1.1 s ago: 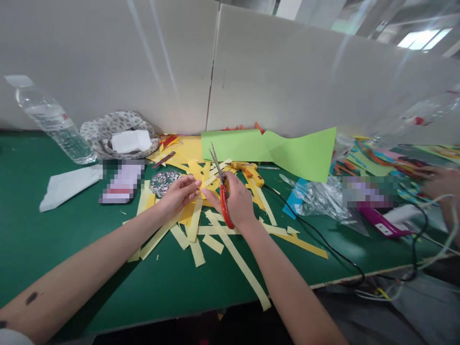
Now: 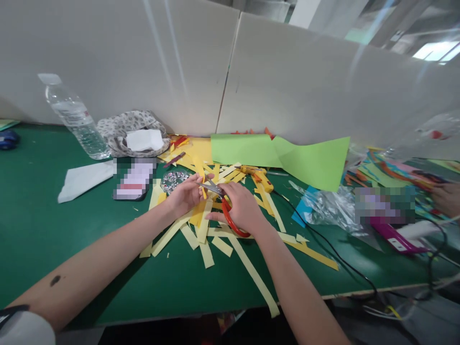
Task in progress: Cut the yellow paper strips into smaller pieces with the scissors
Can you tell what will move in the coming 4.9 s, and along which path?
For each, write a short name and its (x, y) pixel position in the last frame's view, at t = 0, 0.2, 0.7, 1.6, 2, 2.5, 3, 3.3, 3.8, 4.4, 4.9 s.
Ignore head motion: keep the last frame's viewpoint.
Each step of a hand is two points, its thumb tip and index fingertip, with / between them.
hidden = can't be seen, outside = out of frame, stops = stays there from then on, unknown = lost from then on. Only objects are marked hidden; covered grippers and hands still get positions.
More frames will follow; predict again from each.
red and yellow handled scissors: (222, 196) (219, 198) (225, 196) (221, 197) (244, 183) (249, 181) (232, 189) (240, 188) (240, 188) (229, 190) (230, 191)
short yellow paper strip: (201, 177) (197, 188) (191, 182) (182, 187) (198, 194) (210, 188) (213, 180) (219, 180) (213, 181) stops
left hand: (203, 181)/(202, 181) (196, 183)/(197, 185) (187, 177)/(188, 179) (187, 180)/(192, 175) (198, 192)/(206, 189) (208, 187)/(210, 186) (213, 186)/(211, 185) (215, 187)/(213, 189) (215, 187)/(211, 189) stops
right hand: (208, 214)/(217, 189) (206, 222)/(213, 192) (208, 215)/(218, 189) (207, 213)/(215, 193) (227, 184)/(240, 173) (236, 180)/(245, 173) (220, 196)/(224, 189) (224, 192)/(230, 183) (223, 192)/(228, 184) (215, 197)/(225, 184) (214, 201)/(227, 187)

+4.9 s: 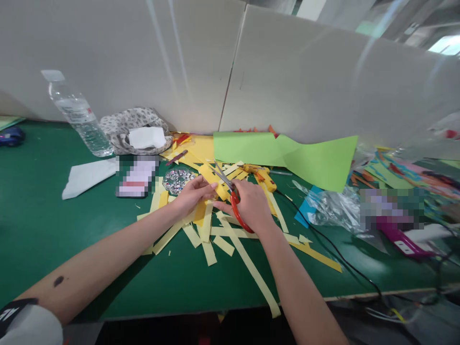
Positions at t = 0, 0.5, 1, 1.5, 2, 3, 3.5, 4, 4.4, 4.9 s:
red and yellow handled scissors: (233, 191) (230, 195) (229, 194) (238, 189) (239, 188) (252, 180) (250, 180) (245, 184) (245, 183) (238, 187)
long yellow paper strip: hidden hidden hidden hidden hidden hidden hidden (210, 183) (205, 144) (218, 175)
left hand: (217, 184)/(214, 185) (216, 184)/(213, 182) (215, 185)/(214, 182) (216, 183)/(210, 184) (215, 182)/(210, 185) (206, 183)/(210, 171) (203, 184)/(202, 183) (224, 180)/(217, 172) (207, 129)/(201, 129) (220, 174)/(222, 172)
right hand: (216, 200)/(230, 186) (213, 207)/(226, 191) (213, 205)/(227, 194) (221, 193)/(230, 187) (228, 194)/(230, 186) (250, 182)/(251, 176) (251, 184)/(251, 175) (245, 186)/(244, 177) (241, 186)/(243, 177) (233, 190)/(230, 178)

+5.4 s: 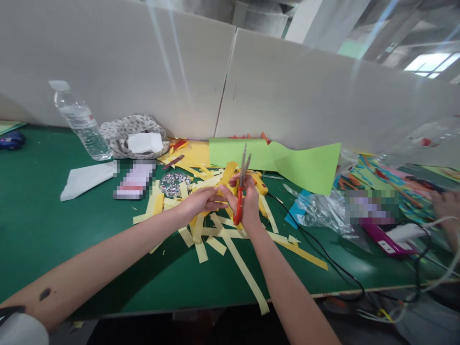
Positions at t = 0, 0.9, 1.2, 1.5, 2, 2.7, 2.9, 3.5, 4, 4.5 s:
red and yellow handled scissors: (241, 185) (242, 184) (241, 184) (243, 184) (244, 183) (242, 185) (245, 184) (245, 184) (248, 182) (258, 180)
long yellow paper strip: (226, 177) (225, 187) (225, 187) (224, 188) (226, 188) (223, 188) (226, 186) (226, 186) (226, 192) (227, 194)
left hand: (220, 188)/(226, 193) (224, 204)/(221, 208) (224, 205)/(221, 209) (224, 205)/(221, 211) (225, 205)/(219, 211) (226, 210)/(221, 213) (225, 205)/(224, 213) (223, 206)/(219, 208) (224, 210)/(218, 209) (222, 212)/(219, 210)
right hand: (225, 186)/(234, 180) (222, 190)/(233, 182) (221, 190)/(232, 182) (222, 190)/(233, 182) (223, 187)/(235, 182) (222, 189)/(232, 183) (222, 189)/(234, 182) (222, 189)/(234, 182) (226, 187)/(238, 180) (234, 183)/(246, 177)

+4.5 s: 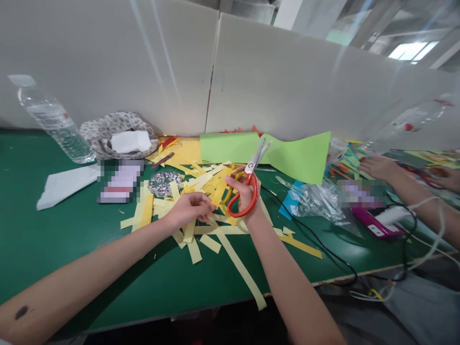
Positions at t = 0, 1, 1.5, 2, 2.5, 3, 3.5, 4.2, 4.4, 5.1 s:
red and yellow handled scissors: (249, 173) (258, 173) (256, 173) (249, 173) (225, 184) (236, 178) (233, 180) (234, 179) (234, 180) (212, 192)
long yellow paper strip: (219, 190) (217, 182) (216, 182) (213, 181) (206, 183) (209, 192) (211, 204) (211, 202) (212, 198) (200, 190)
left hand: (215, 209)/(212, 207) (202, 191)/(198, 193) (196, 183)/(195, 183) (200, 185)/(203, 185) (206, 189)/(205, 190) (213, 199)/(212, 202) (216, 203)/(215, 208) (214, 202)/(207, 213) (214, 200)/(212, 202) (196, 184)/(195, 184)
right hand: (226, 178)/(237, 171) (235, 175)/(246, 169) (236, 177)/(246, 170) (227, 178)/(240, 170) (204, 200)/(211, 187) (215, 184)/(225, 176) (213, 189)/(223, 178) (214, 188)/(224, 178) (214, 189)/(224, 179) (197, 209)/(208, 188)

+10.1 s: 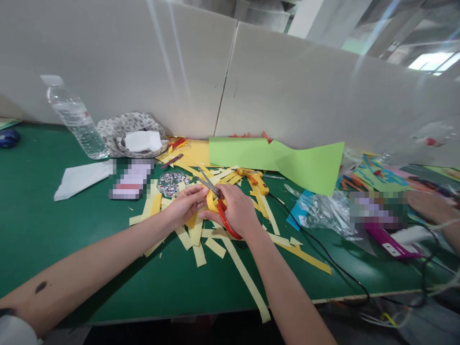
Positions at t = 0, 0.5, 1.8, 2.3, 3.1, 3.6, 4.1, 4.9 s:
right hand: (202, 210)/(215, 194) (202, 213)/(216, 197) (204, 209)/(219, 196) (206, 205)/(220, 196) (212, 201)/(218, 194) (204, 207)/(219, 194) stops

